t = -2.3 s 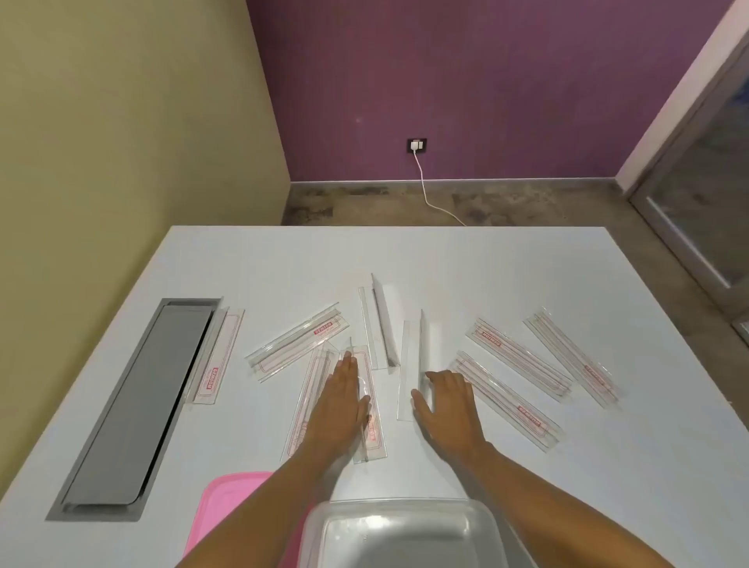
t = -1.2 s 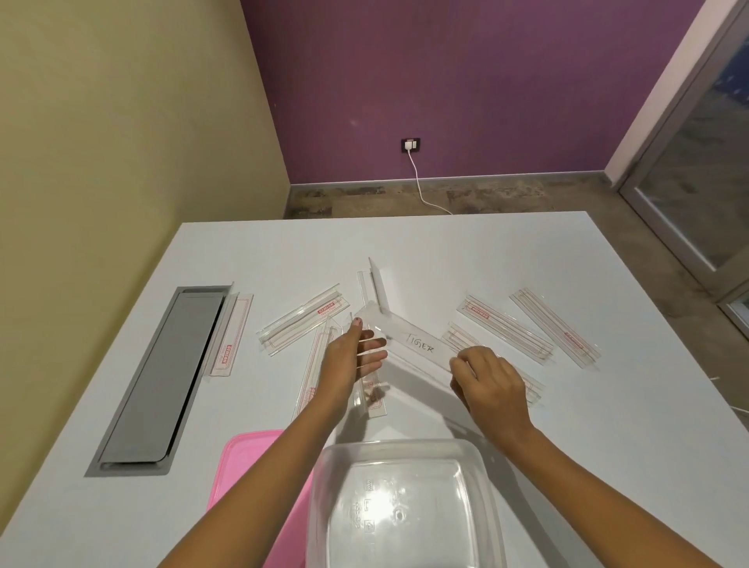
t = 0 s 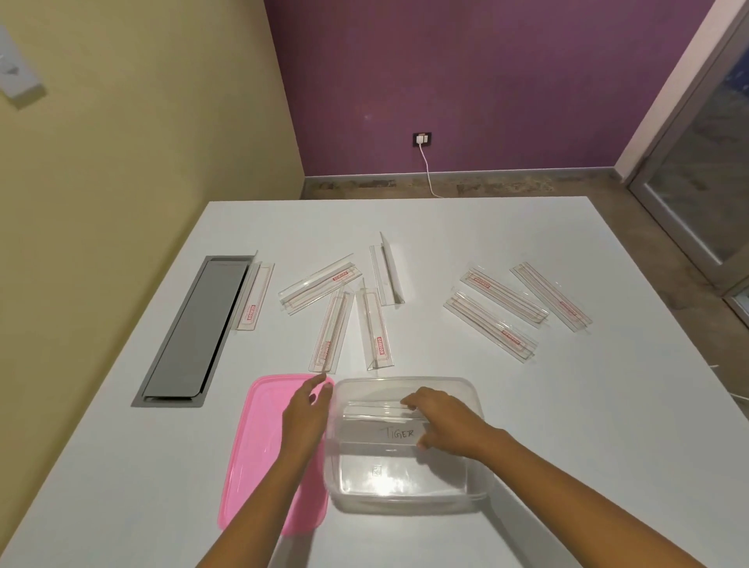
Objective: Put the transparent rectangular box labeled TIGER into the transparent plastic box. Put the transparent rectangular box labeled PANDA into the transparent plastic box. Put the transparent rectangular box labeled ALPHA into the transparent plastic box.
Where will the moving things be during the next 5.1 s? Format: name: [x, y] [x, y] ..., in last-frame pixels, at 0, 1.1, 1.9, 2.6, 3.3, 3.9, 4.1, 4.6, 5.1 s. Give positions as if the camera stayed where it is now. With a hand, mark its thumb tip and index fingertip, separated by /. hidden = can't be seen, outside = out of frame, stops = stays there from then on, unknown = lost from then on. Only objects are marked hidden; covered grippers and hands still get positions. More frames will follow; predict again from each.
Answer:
clear acrylic name holder labeled PANDA: [489, 324] [481, 319] [488, 324] [417, 378] [397, 418] [394, 418] [388, 412] stops
clear acrylic name holder labeled ALPHA: [332, 331] [332, 331] [332, 331] [332, 331] [332, 331] [332, 331] [332, 331] [333, 329] [378, 324]
left hand: [328, 385]/[327, 372] [332, 387]/[335, 377] [338, 379]/[349, 370] [328, 391]/[331, 382] [330, 392]/[331, 383] [328, 393]/[333, 383] [324, 372]/[318, 364] [319, 354]/[324, 349] [321, 337]/[340, 334]
right hand: [420, 445]/[406, 399] [493, 337]/[486, 320] [508, 329]/[505, 328] [442, 407]/[442, 378] [432, 430]/[426, 395] [426, 412]/[422, 393] [447, 391]/[436, 368] [459, 399]/[441, 380] [419, 351]/[416, 298]

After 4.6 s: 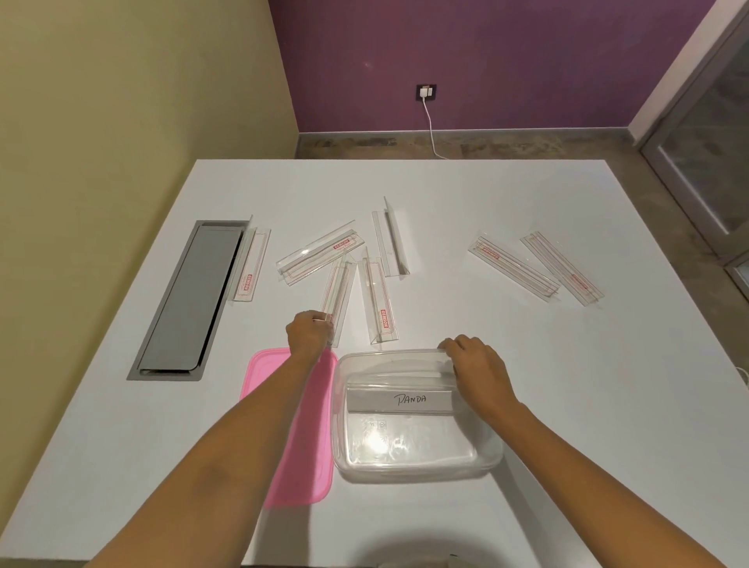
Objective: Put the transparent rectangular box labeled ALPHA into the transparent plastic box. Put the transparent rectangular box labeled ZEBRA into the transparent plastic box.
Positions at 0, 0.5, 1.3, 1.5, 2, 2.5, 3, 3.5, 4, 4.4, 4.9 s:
clear acrylic name holder labeled ALPHA: [336, 301] [385, 299] [401, 383] [399, 394] [398, 392] [406, 389] [406, 389] [406, 389] [406, 389] [406, 389] hidden
clear acrylic name holder labeled ZEBRA: [378, 300] [378, 300] [378, 300] [378, 300] [378, 300] [378, 300] [378, 295] [397, 276] [445, 317] [417, 359] [400, 384]
left hand: [321, 327]/[327, 322] [325, 312]/[344, 309] [342, 356]/[352, 336] [342, 371]/[355, 346] [345, 370]/[359, 349] [374, 335]/[379, 324] [381, 315]/[372, 318] [386, 308]/[394, 304] [422, 350]/[436, 358] [339, 343]/[341, 328] [347, 351]/[347, 343]
right hand: [468, 376]/[449, 356] [429, 328]/[428, 273] [422, 407]/[414, 363] [420, 411]/[409, 369] [426, 404]/[412, 372] [459, 358]/[446, 340] [468, 356]/[444, 340] [453, 320]/[444, 314] [438, 310]/[423, 305] [415, 380]/[415, 334] [414, 392]/[401, 359]

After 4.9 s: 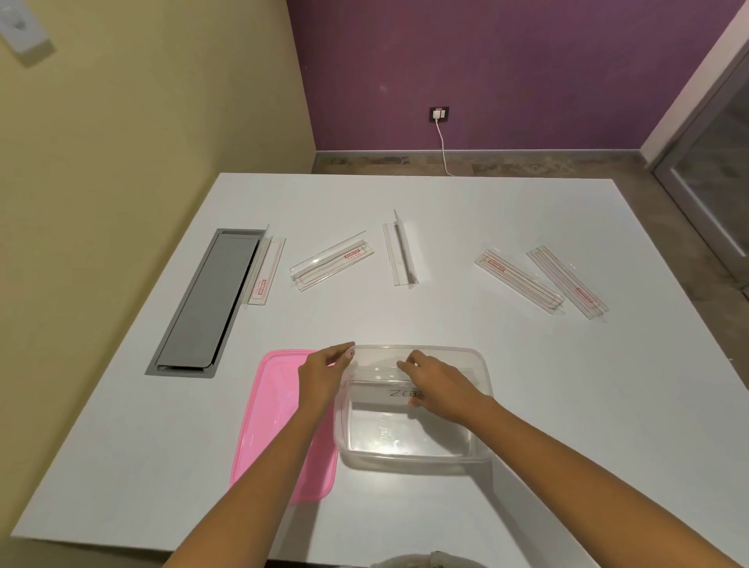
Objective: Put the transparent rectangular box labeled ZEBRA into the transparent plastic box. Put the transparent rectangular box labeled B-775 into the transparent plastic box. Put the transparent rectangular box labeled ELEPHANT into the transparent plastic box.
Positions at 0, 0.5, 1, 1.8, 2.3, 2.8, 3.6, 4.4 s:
clear acrylic name holder labeled B-775 (BITTER): [399, 251] [399, 251] [399, 251] [403, 242] [425, 233] [458, 302] [406, 431] [408, 431]
left hand: [353, 352]/[353, 345] [351, 352]/[351, 345] [361, 301]/[363, 305] [407, 273]/[409, 270] [416, 285]/[421, 284] [418, 360]/[430, 359] [345, 372]/[343, 345] [342, 324]/[323, 301]
right hand: [416, 395]/[405, 363] [407, 389]/[398, 364] [449, 351]/[443, 331] [453, 348]/[446, 347] [464, 313]/[464, 301] [440, 324]/[446, 304] [427, 448]/[412, 412] [441, 354]/[432, 334]

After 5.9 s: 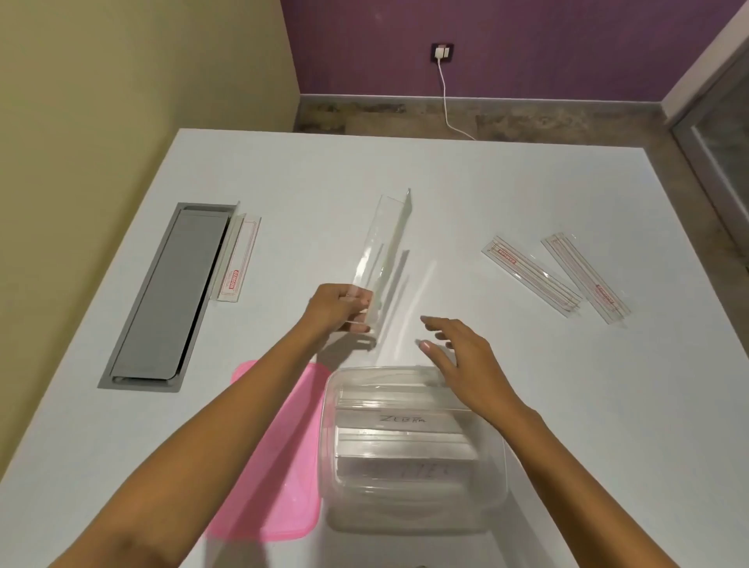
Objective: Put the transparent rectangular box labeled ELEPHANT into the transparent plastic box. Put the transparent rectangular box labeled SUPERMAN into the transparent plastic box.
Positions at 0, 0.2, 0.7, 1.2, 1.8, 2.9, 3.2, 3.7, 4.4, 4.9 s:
clear acrylic name holder labeled ELEPHANT: [382, 263] [426, 285] [459, 350] [408, 454] [404, 463] [402, 469] stops
clear acrylic name holder labeled SUPERMAN: [236, 256] [236, 256] [236, 256] [236, 256] [236, 256] [238, 253] [238, 250] [323, 258] [435, 366] [405, 456]
left hand: [365, 309]/[373, 307] [401, 346]/[414, 343] [385, 381]/[392, 370] [332, 383]/[335, 370] [329, 383]/[333, 369] [213, 294]/[209, 288] [210, 288]/[211, 286] [304, 309]/[306, 305] [351, 386]/[364, 381] [331, 401]/[335, 373]
right hand: [422, 341]/[423, 317] [417, 320]/[417, 302] [427, 383]/[433, 344] [419, 496]/[407, 430] [420, 481]/[405, 441] [442, 390]/[419, 374] [442, 391]/[421, 377] [396, 358]/[406, 344] [408, 426]/[409, 382] [425, 495]/[412, 427]

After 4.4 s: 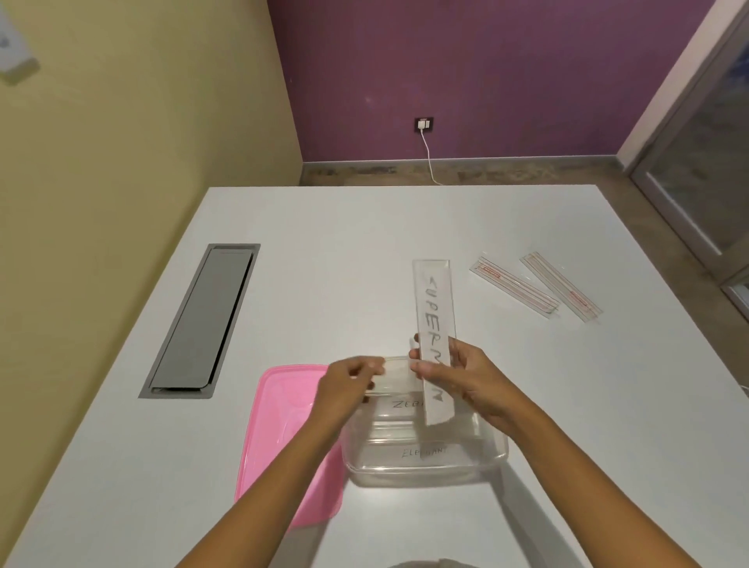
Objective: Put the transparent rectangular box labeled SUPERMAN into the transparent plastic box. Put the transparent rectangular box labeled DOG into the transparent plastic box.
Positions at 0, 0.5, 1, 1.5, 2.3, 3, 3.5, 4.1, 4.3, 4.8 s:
clear acrylic name holder labeled SUPERMAN: [435, 340] [417, 438] [414, 446] [419, 451] [419, 451] [419, 451] [419, 451] [419, 451] hidden hidden
clear acrylic name holder labeled DOG: [515, 286] [515, 286] [515, 286] [515, 286] [515, 286] [517, 293] [489, 312] [422, 433] [419, 441] [420, 446]
left hand: [368, 361]/[379, 358] [351, 385]/[352, 362] [351, 386]/[350, 363] [355, 371]/[355, 344] [416, 350]/[422, 354] [412, 346]/[416, 349] [352, 367]/[348, 355] [349, 380]/[346, 365] stops
right hand: [417, 376]/[416, 350] [437, 461]/[421, 406] [438, 455]/[419, 414] [436, 394]/[432, 387] [549, 303]/[545, 274] [538, 300]/[540, 298] [504, 337]/[505, 311] [453, 448]/[448, 408] [444, 457]/[430, 412] [438, 455]/[427, 415]

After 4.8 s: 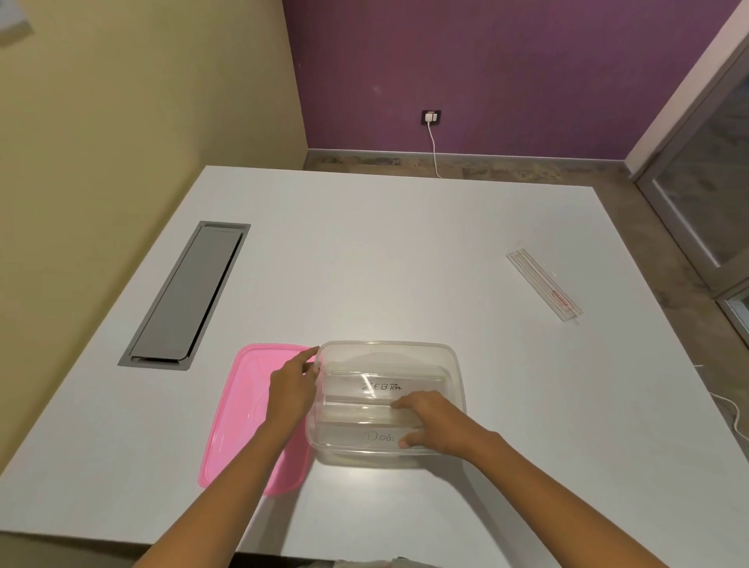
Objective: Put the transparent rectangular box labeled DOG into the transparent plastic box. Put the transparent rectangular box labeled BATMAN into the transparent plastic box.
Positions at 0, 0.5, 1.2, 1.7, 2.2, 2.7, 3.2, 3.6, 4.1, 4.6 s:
clear acrylic name holder labeled BATMAN: [544, 283] [544, 283] [539, 274] [540, 280] [517, 289] [417, 334] [383, 381] stops
left hand: [316, 361]/[317, 347] [376, 346]/[382, 326] [404, 336]/[409, 335] [403, 338]/[409, 336] [382, 337]/[389, 331] [326, 359]/[323, 338] [319, 358]/[322, 337] stops
right hand: [399, 437]/[393, 400] [477, 334]/[470, 333] [554, 301]/[560, 279] [547, 299]/[560, 290] [511, 306]/[540, 292] [441, 363]/[439, 327] [408, 393]/[401, 359] [408, 383]/[386, 359] [412, 385]/[399, 366] [408, 386]/[396, 367]

